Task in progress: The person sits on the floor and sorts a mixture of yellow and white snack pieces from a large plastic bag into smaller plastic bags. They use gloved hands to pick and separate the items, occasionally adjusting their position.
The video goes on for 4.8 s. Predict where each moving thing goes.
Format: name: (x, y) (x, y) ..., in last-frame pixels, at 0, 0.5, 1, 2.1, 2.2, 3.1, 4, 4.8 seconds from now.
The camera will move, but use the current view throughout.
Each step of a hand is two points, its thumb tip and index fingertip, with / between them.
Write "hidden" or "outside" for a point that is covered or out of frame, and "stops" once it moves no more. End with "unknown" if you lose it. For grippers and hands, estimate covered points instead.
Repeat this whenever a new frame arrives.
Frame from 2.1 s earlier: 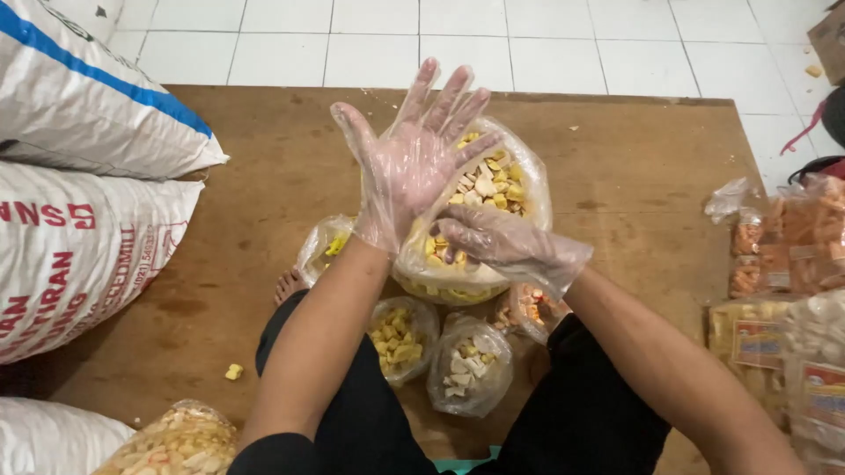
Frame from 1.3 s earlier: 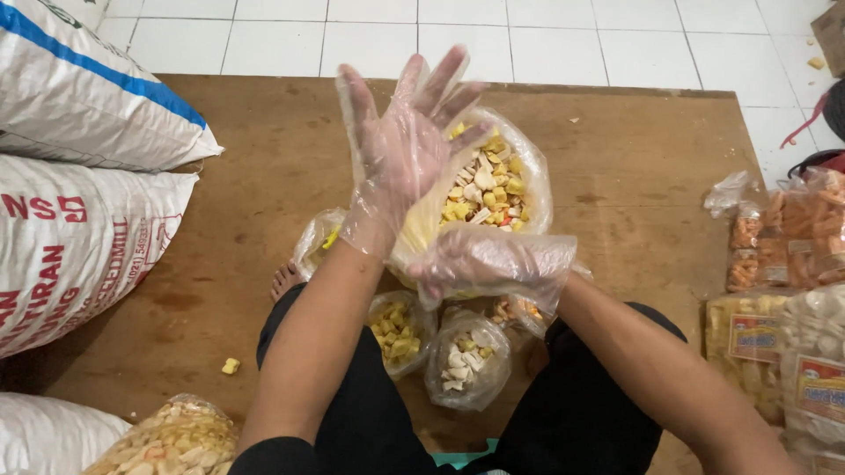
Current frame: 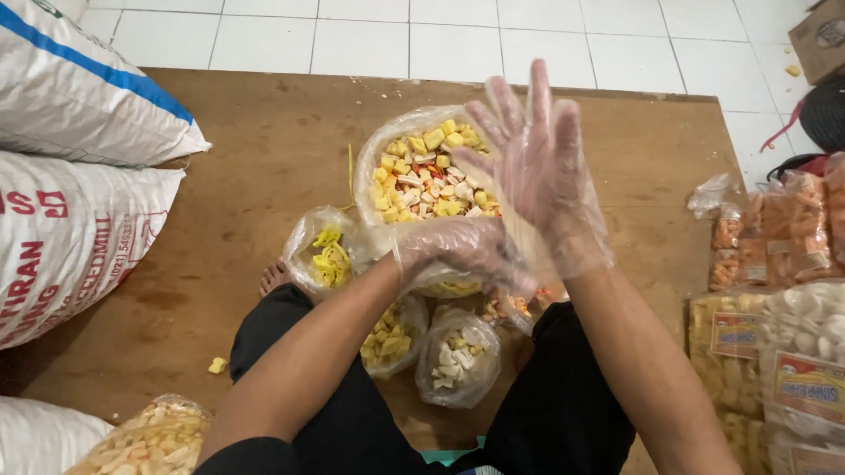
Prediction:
left hand: (531, 281)/(504, 285) (550, 224)/(528, 230) (536, 244)/(536, 259) (447, 214)/(449, 213) (455, 216)/(453, 217) (439, 209)/(439, 209) (425, 196)/(424, 201) (416, 237)/(411, 243)
right hand: (568, 107)/(539, 61) (464, 122)/(553, 58) (472, 135)/(511, 74) (482, 209)/(469, 195) (480, 208)/(472, 200) (478, 217)/(481, 208) (464, 214)/(469, 216) (475, 196)/(477, 186)

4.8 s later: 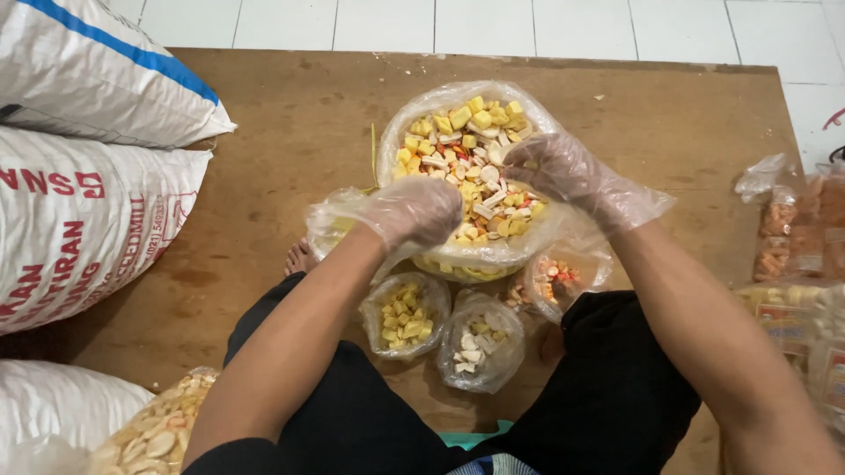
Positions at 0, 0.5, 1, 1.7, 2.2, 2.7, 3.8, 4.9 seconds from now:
left hand: (439, 222)/(434, 228) (421, 300)/(424, 271) (418, 304)/(424, 269) (420, 275)/(423, 253) (428, 268)/(423, 255) (495, 207)/(464, 213) (488, 214)/(444, 214) (423, 323)/(396, 305)
right hand: (503, 179)/(504, 169) (502, 172)/(505, 164) (503, 171)/(501, 164) (513, 183)/(505, 163) (515, 167)/(504, 156) (494, 145)/(477, 146) (542, 109)/(524, 112) (513, 195)/(511, 182)

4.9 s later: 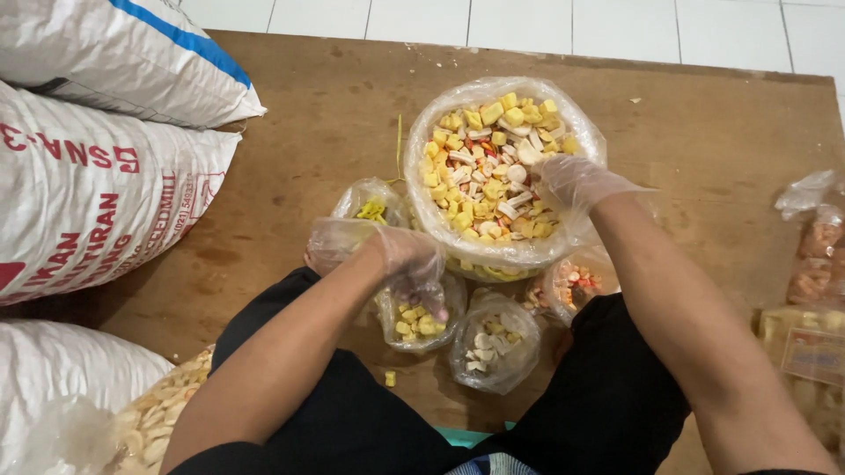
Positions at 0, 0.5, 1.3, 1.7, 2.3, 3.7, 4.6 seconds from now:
left hand: (443, 320)/(417, 300) (439, 184)/(436, 187) (455, 177)/(454, 192) (448, 172)/(453, 180) (491, 194)/(464, 191) (533, 308)/(493, 304) (470, 233)/(464, 225)
right hand: (541, 197)/(540, 183) (530, 198)/(546, 196) (513, 194)/(536, 178) (513, 196)/(532, 184) (496, 181)/(523, 194) (514, 298)/(504, 264) (522, 194)/(512, 173)

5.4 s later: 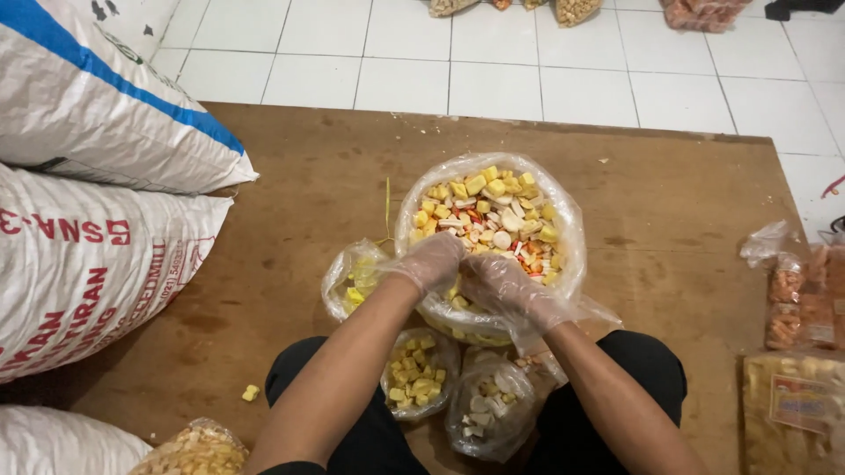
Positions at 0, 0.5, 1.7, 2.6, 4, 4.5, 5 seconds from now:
yellow snack cube: hidden hidden hidden hidden hidden (482, 286) (463, 313)
flat round yellow cracker: hidden hidden hidden hidden (497, 256) (487, 278) (483, 270)
left hand: (445, 281)/(447, 279) (454, 273)/(457, 279) (486, 240)/(491, 242) (506, 241)/(508, 235) (451, 356)/(453, 348) (473, 289)/(483, 288) (466, 250)/(476, 243)
right hand: (465, 295)/(462, 278) (463, 300)/(458, 282) (482, 271)/(493, 241) (501, 247)/(509, 232) (513, 271)/(516, 249) (492, 291)/(487, 270) (474, 338)/(452, 314)

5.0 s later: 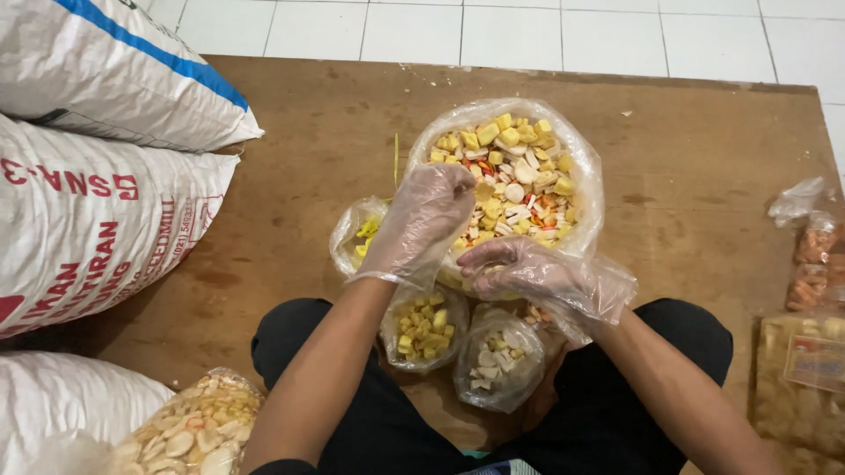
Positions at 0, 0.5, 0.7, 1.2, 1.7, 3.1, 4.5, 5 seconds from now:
small plastic bag of yellow cubes: (424, 327) (424, 327) (424, 327) (424, 327) hidden (408, 346) (405, 396) (405, 396)
yellow snack cube: (471, 266) (445, 299) (448, 326) (448, 326) hidden hidden hidden hidden
flat round yellow cracker: (493, 221) (489, 212) (487, 208) (532, 288) hidden hidden hidden hidden
left hand: (474, 200)/(485, 192) (467, 198)/(486, 189) (470, 208)/(489, 197) (500, 224)/(503, 217) (476, 336)/(464, 336) (387, 343)/(376, 326) (503, 245)/(502, 237) (498, 234)/(470, 190)
right hand: (481, 291)/(458, 267) (505, 260)/(467, 224) (500, 236)/(496, 200) (531, 276)/(521, 261) (514, 334)/(500, 314) (409, 336)/(412, 315) (570, 291)/(553, 261) (491, 234)/(485, 197)

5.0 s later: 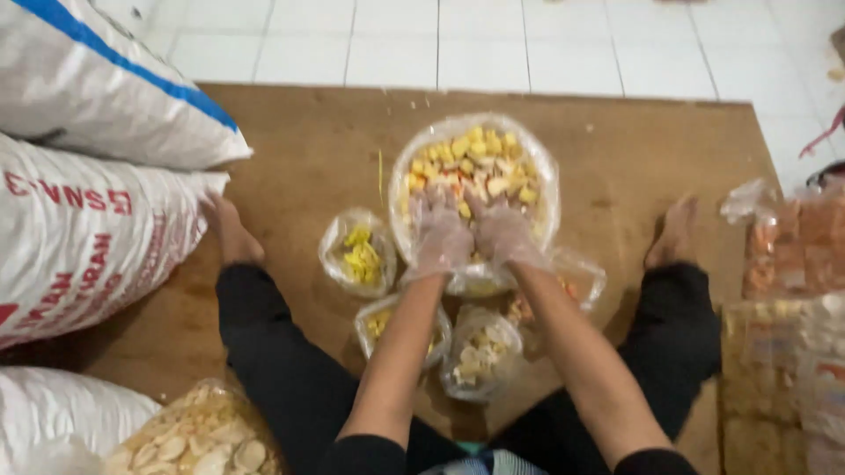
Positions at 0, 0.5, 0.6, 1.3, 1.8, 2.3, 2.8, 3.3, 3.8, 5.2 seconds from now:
left hand: (478, 235)/(451, 197) (461, 240)/(450, 201) (462, 236)/(453, 200) (451, 249)/(446, 228) (449, 237)/(446, 219) (464, 253)/(461, 244) (440, 272)/(435, 271) (445, 264)/(438, 258) (413, 321)/(404, 311) (442, 250)/(451, 238)
right hand: (472, 237)/(465, 205) (474, 238)/(468, 201) (475, 237)/(469, 204) (458, 239)/(457, 205) (478, 247)/(464, 229) (466, 257)/(480, 247) (472, 247)/(478, 230) (477, 249)/(479, 234) (477, 248)/(466, 236) (452, 244)/(448, 218)

